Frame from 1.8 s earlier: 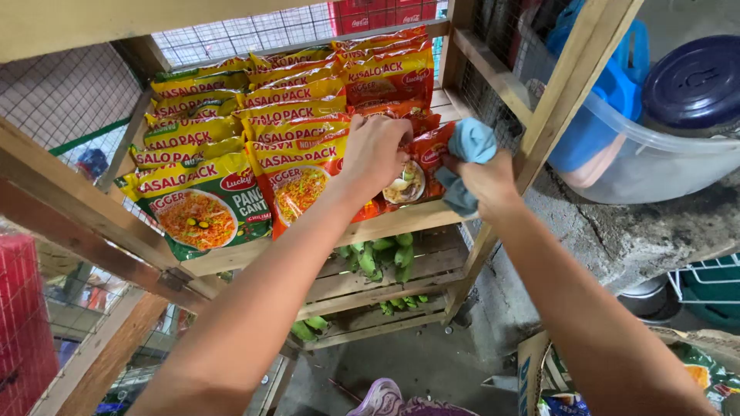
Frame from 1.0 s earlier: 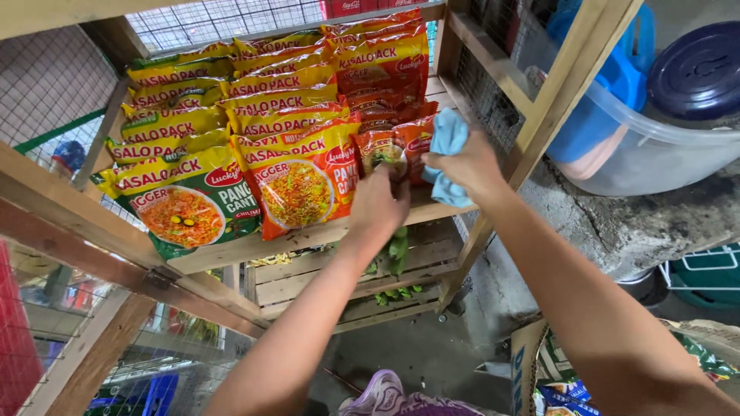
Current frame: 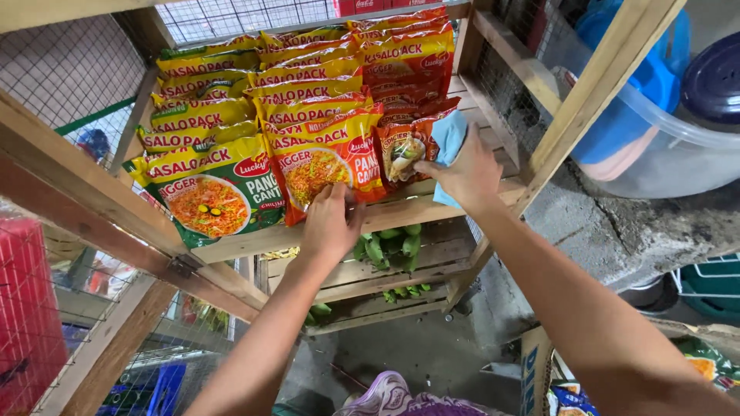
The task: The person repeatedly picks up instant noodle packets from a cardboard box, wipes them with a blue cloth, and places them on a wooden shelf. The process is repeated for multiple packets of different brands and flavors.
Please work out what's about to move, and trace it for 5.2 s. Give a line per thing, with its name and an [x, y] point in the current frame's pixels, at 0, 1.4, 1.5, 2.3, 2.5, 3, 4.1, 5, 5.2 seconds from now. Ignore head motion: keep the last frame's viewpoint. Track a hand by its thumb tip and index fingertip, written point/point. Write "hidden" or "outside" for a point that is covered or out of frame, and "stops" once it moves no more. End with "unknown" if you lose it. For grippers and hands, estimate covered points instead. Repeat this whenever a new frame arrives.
light blue cloth: [449, 148] outside outside outside outside outside outside [416, 321] [361, 360]
orange pancit canton noodle packet: hidden outside outside outside outside outside outside [388, 355] [400, 305]
red-orange spicy chicken noodle packet: [414, 147] [429, 160] stops
left hand: [365, 206]/[352, 205] [601, 404]/[586, 409] outside outside outside outside outside [359, 304]/[417, 299] [296, 294]/[381, 285]
right hand: [416, 168]/[463, 134] outside outside outside outside outside outside [417, 365]/[401, 294] outside/[327, 354]

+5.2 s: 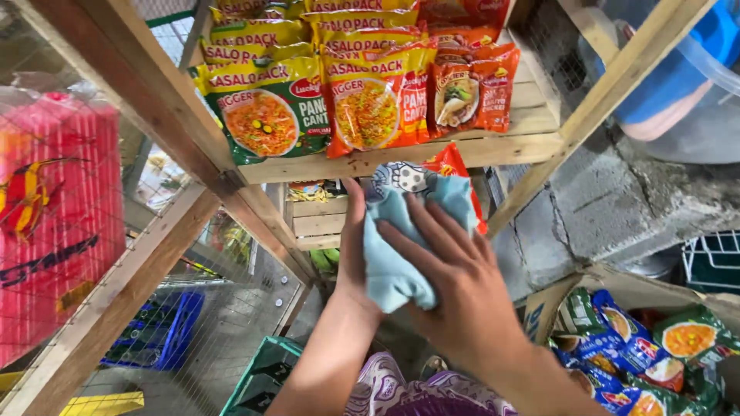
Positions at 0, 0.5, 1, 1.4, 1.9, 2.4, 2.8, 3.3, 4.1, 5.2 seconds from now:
light blue cloth: [407, 237] [419, 223] [429, 228] [445, 199] [462, 194] [506, 206] [552, 229] [595, 209] [512, 196] [507, 210]
orange pancit canton noodle packet: [439, 208] [453, 202] [467, 202] [428, 234] [426, 236] [435, 223] [458, 223] [489, 191] [447, 238] [415, 238]
left hand: [349, 181]/[426, 183] [367, 188]/[435, 191] [382, 181]/[449, 189] [401, 179]/[458, 180] [393, 179]/[455, 186] [405, 184]/[444, 184] [433, 164]/[479, 197] [469, 196]/[440, 190] [430, 173]/[476, 185] [393, 220]/[428, 225]
right hand: [401, 297]/[381, 222] [408, 274]/[389, 205] [416, 276]/[401, 207] [451, 241]/[431, 175] [459, 241]/[447, 167] [499, 237]/[501, 234] [511, 221]/[524, 209] [532, 215]/[561, 187] [498, 212]/[504, 168] [519, 251]/[502, 170]

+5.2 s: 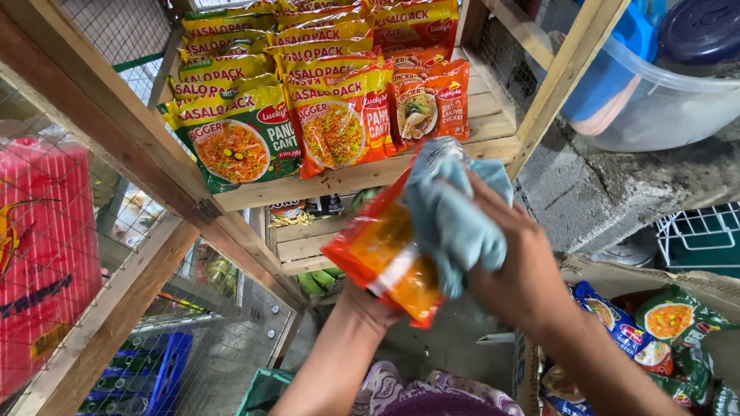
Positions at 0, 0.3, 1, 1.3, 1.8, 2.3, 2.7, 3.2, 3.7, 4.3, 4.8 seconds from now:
light blue cloth: [453, 214] [382, 274] [425, 264] [545, 248] [575, 231] [445, 234] [470, 219] [544, 219] [622, 303] [612, 243] [593, 211]
orange pancit canton noodle packet: [391, 252] [449, 195] [434, 184] [473, 215] [465, 243] [442, 233] [425, 226] [486, 244] [568, 291] [507, 218] [515, 154]
left hand: [366, 236]/[401, 238] [364, 235]/[401, 237] [398, 178]/[464, 183] [421, 173]/[474, 195] [440, 220]/[470, 218] [443, 210]/[467, 205] [408, 187]/[440, 185] [478, 204]/[504, 214] [578, 246]/[595, 271] [480, 170]/[511, 192] [495, 154]/[479, 153]
right hand: [469, 251]/[443, 177] [377, 338]/[350, 253] [397, 313]/[416, 225] [495, 239]/[489, 217] [549, 222]/[531, 209] [416, 256]/[423, 192] [469, 252]/[474, 200] [537, 228]/[532, 214] [592, 319]/[621, 279] [585, 218]/[565, 214] [548, 188]/[563, 177]

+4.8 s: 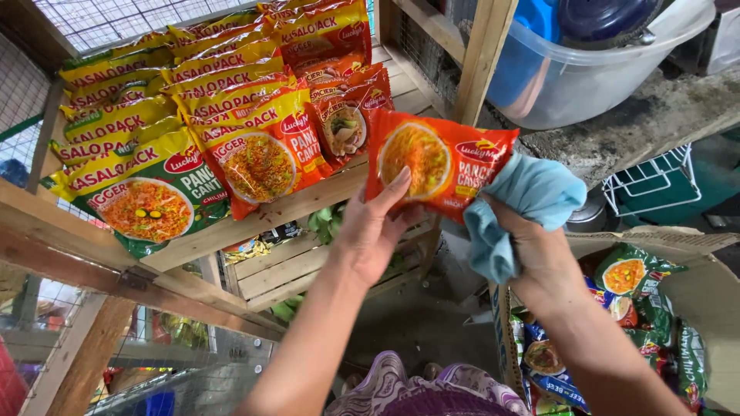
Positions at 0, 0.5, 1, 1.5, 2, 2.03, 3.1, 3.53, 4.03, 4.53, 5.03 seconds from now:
light blue cloth: [523, 206] [522, 186] [513, 154] [487, 133] [473, 151] [475, 150] [512, 178] [504, 191] [509, 210] [503, 200] [475, 190]
orange pancit canton noodle packet: [437, 162] [461, 123] [463, 92] [449, 74] [446, 89] [445, 87] [410, 64] [399, 34] [390, 13] [392, 14] [393, 19]
left hand: [412, 171]/[403, 165] [446, 149]/[420, 138] [439, 127]/[418, 129] [427, 94]/[412, 83] [435, 105]/[439, 117] [437, 103]/[440, 113] [382, 100]/[394, 97] [406, 69]/[397, 65] [383, 65]/[385, 50] [395, 39]/[376, 34] [411, 63]/[381, 17]
right hand: [474, 191]/[489, 173] [472, 166]/[489, 150] [468, 130]/[484, 119] [445, 108]/[471, 110] [436, 121]/[467, 132] [439, 122]/[469, 131] [481, 166]/[512, 163] [485, 186]/[490, 175] [493, 200]/[495, 193] [486, 192]/[488, 182] [458, 181]/[463, 170]

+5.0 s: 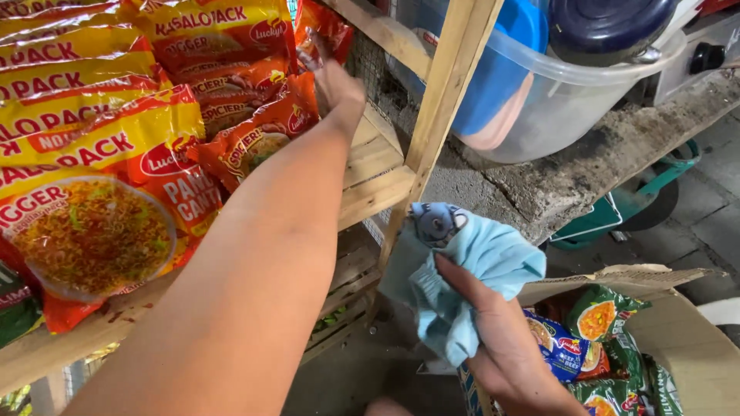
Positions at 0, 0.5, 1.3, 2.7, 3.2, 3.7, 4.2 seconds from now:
light blue cloth: [462, 272] [444, 259] [500, 280] outside outside outside outside
left hand: [347, 89]/[305, 29] [326, 70]/[311, 67] [309, 34]/[293, 62] outside outside outside outside
right hand: [438, 259]/[441, 240] [413, 253]/[415, 218] [472, 267]/[471, 231] outside outside outside outside

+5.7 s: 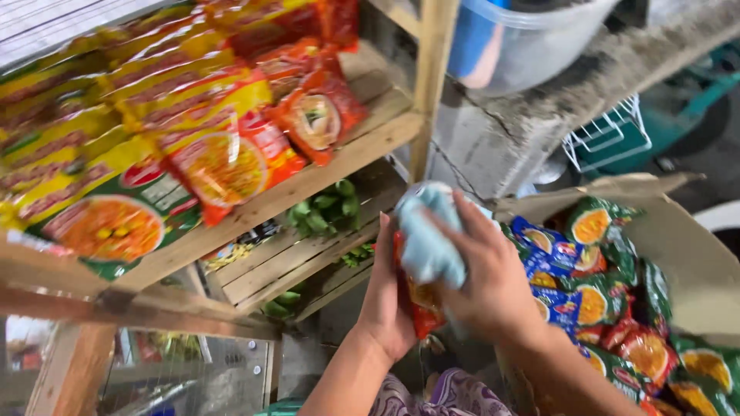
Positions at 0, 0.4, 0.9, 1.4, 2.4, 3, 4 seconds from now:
light blue cloth: [434, 237] [360, 259] [345, 258] [327, 250] [272, 251] [282, 224] [397, 201]
orange pancit canton noodle packet: [419, 289] [336, 269] [324, 293] [285, 265] [227, 281] [243, 266] [304, 234]
left hand: [385, 218]/[447, 225] [290, 220]/[374, 214] [274, 245]/[342, 228] [223, 226]/[300, 206] [163, 223]/[233, 203] [165, 233]/[250, 193] [210, 211]/[286, 192]
right hand: [428, 282]/[421, 210] [386, 301]/[346, 243] [364, 297]/[320, 245] [353, 293]/[301, 236] [316, 314]/[234, 241] [323, 273]/[242, 214] [359, 214]/[358, 198]

